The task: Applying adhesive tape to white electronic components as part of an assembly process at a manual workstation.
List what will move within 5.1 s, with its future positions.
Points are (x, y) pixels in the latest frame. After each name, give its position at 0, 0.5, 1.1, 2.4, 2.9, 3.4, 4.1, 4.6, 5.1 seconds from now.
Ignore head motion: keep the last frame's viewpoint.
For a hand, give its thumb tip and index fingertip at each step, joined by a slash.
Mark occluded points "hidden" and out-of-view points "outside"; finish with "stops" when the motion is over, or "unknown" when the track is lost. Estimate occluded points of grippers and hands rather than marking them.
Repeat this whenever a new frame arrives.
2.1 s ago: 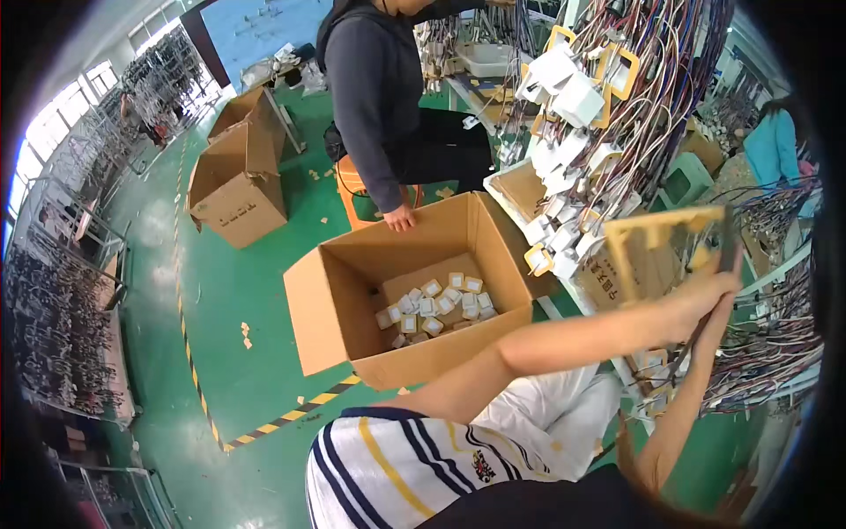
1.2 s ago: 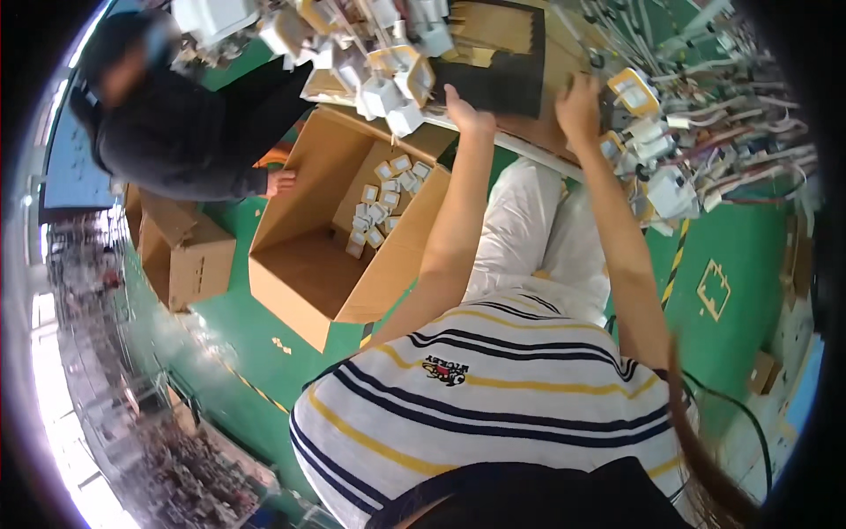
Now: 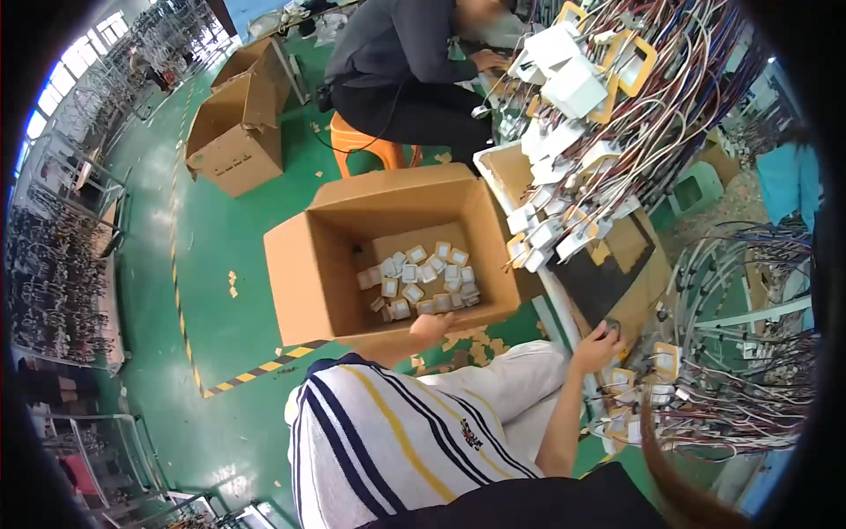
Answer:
open cardboard box of white parts: (399, 254) (403, 263) (406, 278) stops
grey tape roll: (612, 327) (608, 320) (541, 399) (566, 462) (607, 458) (608, 486) (586, 485) (586, 484) (598, 484)
white wired component: hidden hidden hidden (645, 421) (624, 429) (598, 425) (590, 455) stops
left hand: (450, 330)/(447, 320) (450, 327)/(447, 310) (543, 409)/(548, 385) (599, 407)/(604, 406) (615, 423)/(632, 399) (590, 445)/(621, 417) (582, 464)/(607, 451) (575, 479)/(605, 465) (572, 470)/(603, 445)
right hand: (605, 322)/(611, 330) (603, 318)/(607, 319) (527, 409)/(541, 394) (552, 473)/(579, 446) (598, 465)/(618, 443) (600, 500)/(617, 469) (569, 496)/(596, 473) (567, 497)/(600, 472) (578, 490)/(614, 473)

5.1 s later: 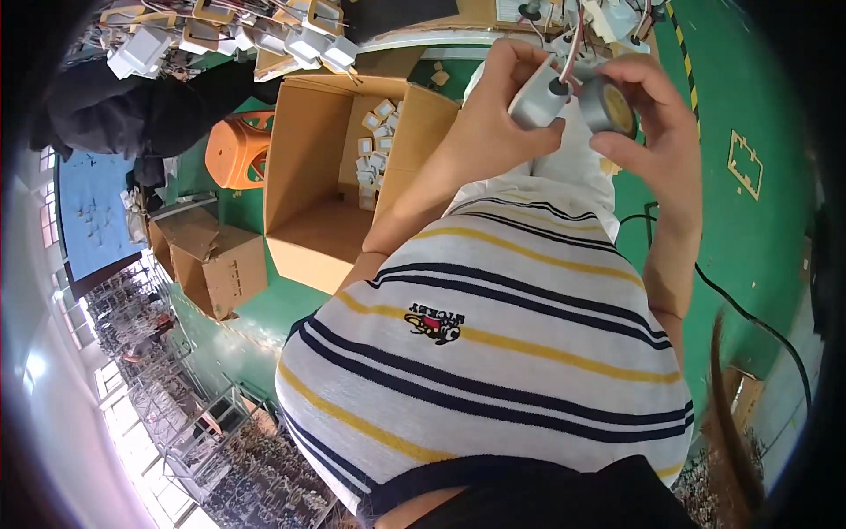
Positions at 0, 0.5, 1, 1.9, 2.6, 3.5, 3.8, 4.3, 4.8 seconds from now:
grey tape roll: (609, 108) (604, 124) (544, 105) (532, 59) (487, 60) (484, 26) (512, 43) (555, 54) (517, 70)
white wired component: (539, 97) (547, 111) (539, 60) (535, 137) (526, 131) (495, 91) (499, 136) (486, 102) (508, 142)
left hand: (565, 129)/(550, 65) (565, 139)/(555, 75) (568, 87)/(539, 40) (542, 154)/(579, 170) (515, 130)/(565, 143) (511, 74)/(531, 82) (485, 71)/(555, 141) (496, 86)/(537, 95) (502, 80)/(571, 113)
right hand: (595, 140)/(608, 75) (595, 157)/(579, 89) (562, 125)/(567, 28) (570, 109)/(568, 118) (566, 71)/(522, 33) (556, 39)/(526, 22) (537, 109)/(467, 16) (569, 89)/(521, 60) (547, 103)/(482, 42)

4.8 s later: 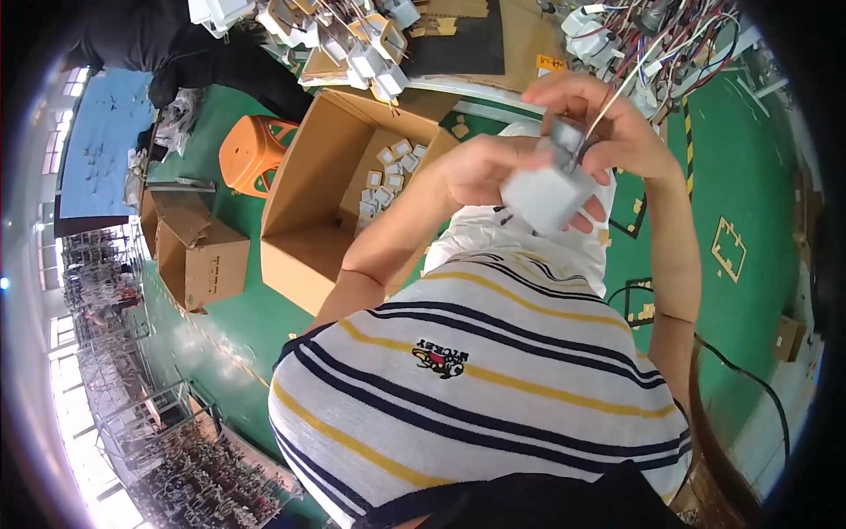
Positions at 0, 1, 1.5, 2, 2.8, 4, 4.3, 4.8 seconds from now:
grey tape roll: (566, 136) (598, 171) hidden hidden (647, 214) (571, 207) (608, 204) (643, 109)
white wired component: (547, 193) (531, 218) (474, 162) hidden hidden hidden hidden hidden
left hand: (556, 141)/(598, 180) (564, 164)/(571, 190) (504, 185)/(506, 175) (104, 37)/(97, 41) outside (489, 185)/(483, 165) (546, 137)/(554, 122) (623, 101)/(609, 63)
right hand: (586, 168)/(541, 105) (569, 173)/(564, 159) (784, 250)/(771, 248) (698, 135)/(671, 158) (669, 179)/(644, 198) (569, 201)/(560, 200) (598, 215)/(597, 191) (633, 106)/(642, 89)

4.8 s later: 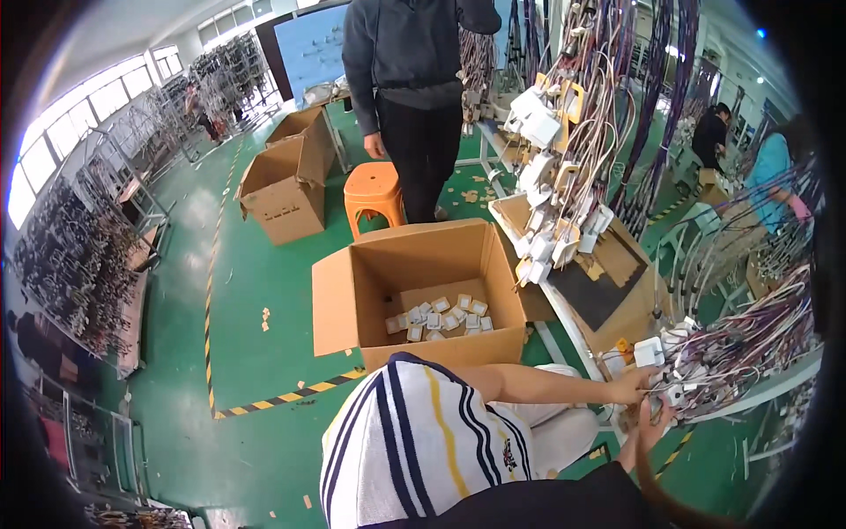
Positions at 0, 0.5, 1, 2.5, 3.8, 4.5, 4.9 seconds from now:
grey tape roll: (653, 410) (654, 419) (639, 434) (647, 449) (603, 435) (607, 429) (616, 405)
white wired component: hidden hidden hidden (597, 342) (590, 385) (587, 406) (611, 366)
left hand: (643, 399)/(658, 370) (652, 390)/(660, 357) (636, 417)/(646, 389) (598, 356)/(614, 352) (583, 397)/(610, 399) (580, 423)/(610, 404) (603, 382)/(617, 354)
right hand: (649, 404)/(663, 397) (651, 416)/(661, 405) (639, 439)/(652, 421) (665, 455)/(654, 422) (583, 453)/(614, 418) (587, 445)/(615, 412) (592, 427)/(634, 379)

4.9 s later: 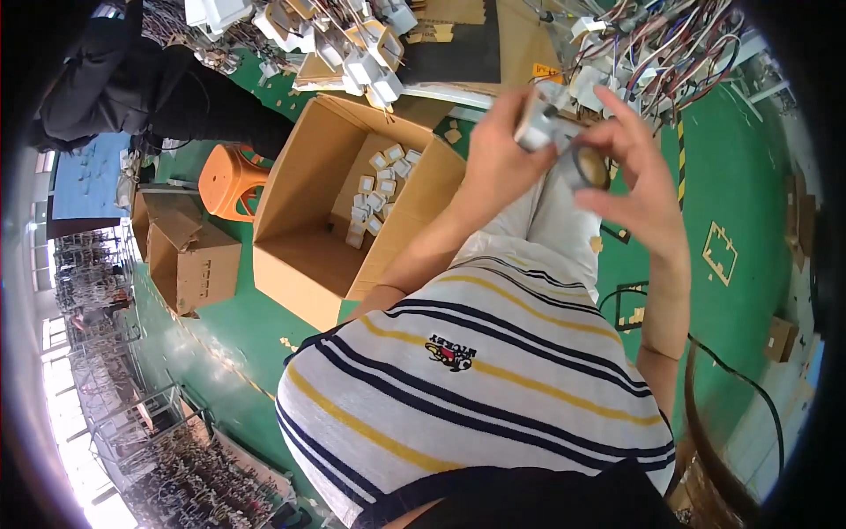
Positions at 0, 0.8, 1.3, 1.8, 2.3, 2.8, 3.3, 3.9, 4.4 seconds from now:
grey tape roll: (586, 168) (595, 154) (607, 167) (541, 109) (558, 157) (609, 153) (577, 161) (618, 173) (549, 119)
white wired component: (539, 116) (549, 145) (557, 159) (571, 184) (561, 233) (554, 157) (560, 228) (555, 229) (553, 164)
left hand: (549, 140)/(534, 98) (562, 163)/(561, 118) (575, 179)/(577, 135) (574, 184)/(600, 198) (549, 231)/(588, 292) (568, 193)/(577, 177) (560, 205)/(597, 264) (535, 210)/(589, 272) (570, 176)/(563, 169)
right hand: (579, 216)/(579, 119) (588, 184)/(588, 125) (600, 190)/(579, 147) (614, 157)/(590, 98) (599, 203)/(583, 187) (609, 183)/(578, 149) (637, 214)/(561, 112) (622, 242)/(583, 182) (626, 169)/(587, 154)

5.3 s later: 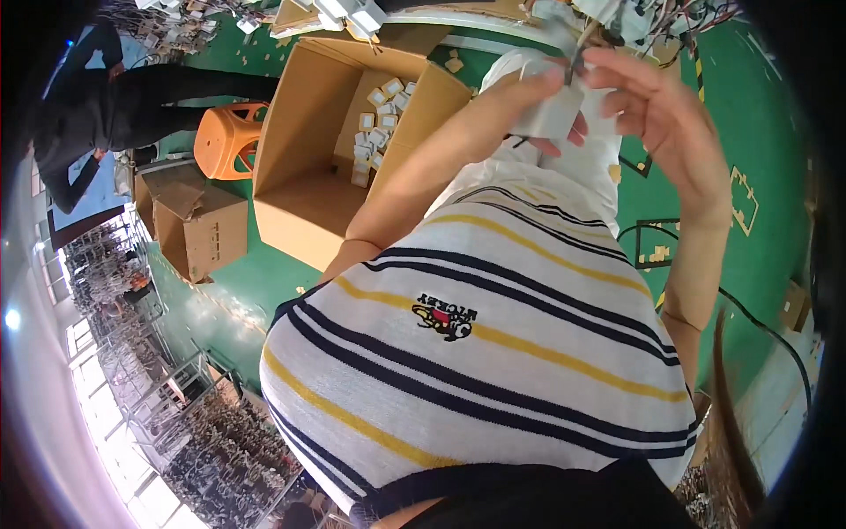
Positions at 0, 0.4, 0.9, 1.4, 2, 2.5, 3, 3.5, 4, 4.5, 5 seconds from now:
grey tape roll: (555, 26) (626, 107) (630, 143) (631, 180) (636, 72) (619, 150) (628, 117) (629, 123) (550, 48) (582, 73) (610, 97)
white wired component: (549, 103) (558, 130) (586, 164) (541, 160) (608, 45) hidden hidden hidden hidden hidden hidden
white wired component: hidden hidden hidden hidden hidden (590, 98) (566, 103) (578, 110) (582, 104) (578, 147) (559, 80)
left hand: (561, 74)/(582, 85) (570, 92)/(610, 137) (613, 174)/(629, 151) (547, 177)/(573, 138) (538, 46)/outside (603, 84)/(614, 83) (582, 130)/(585, 70) (586, 131)/(601, 80) (600, 111)/(607, 84) (580, 130)/(604, 194) (581, 106)/(574, 85)
right hand: (653, 85)/(600, 63) (629, 128)/(589, 58) (614, 82)/(606, 76) (594, 181)/(599, 178) (630, 74)/(627, 58) (623, 130)/(605, 132) (607, 138)/(627, 90) (617, 155)/(606, 92) (625, 112)/(613, 55) (595, 114)/(584, 85) (618, 126)/(599, 80)

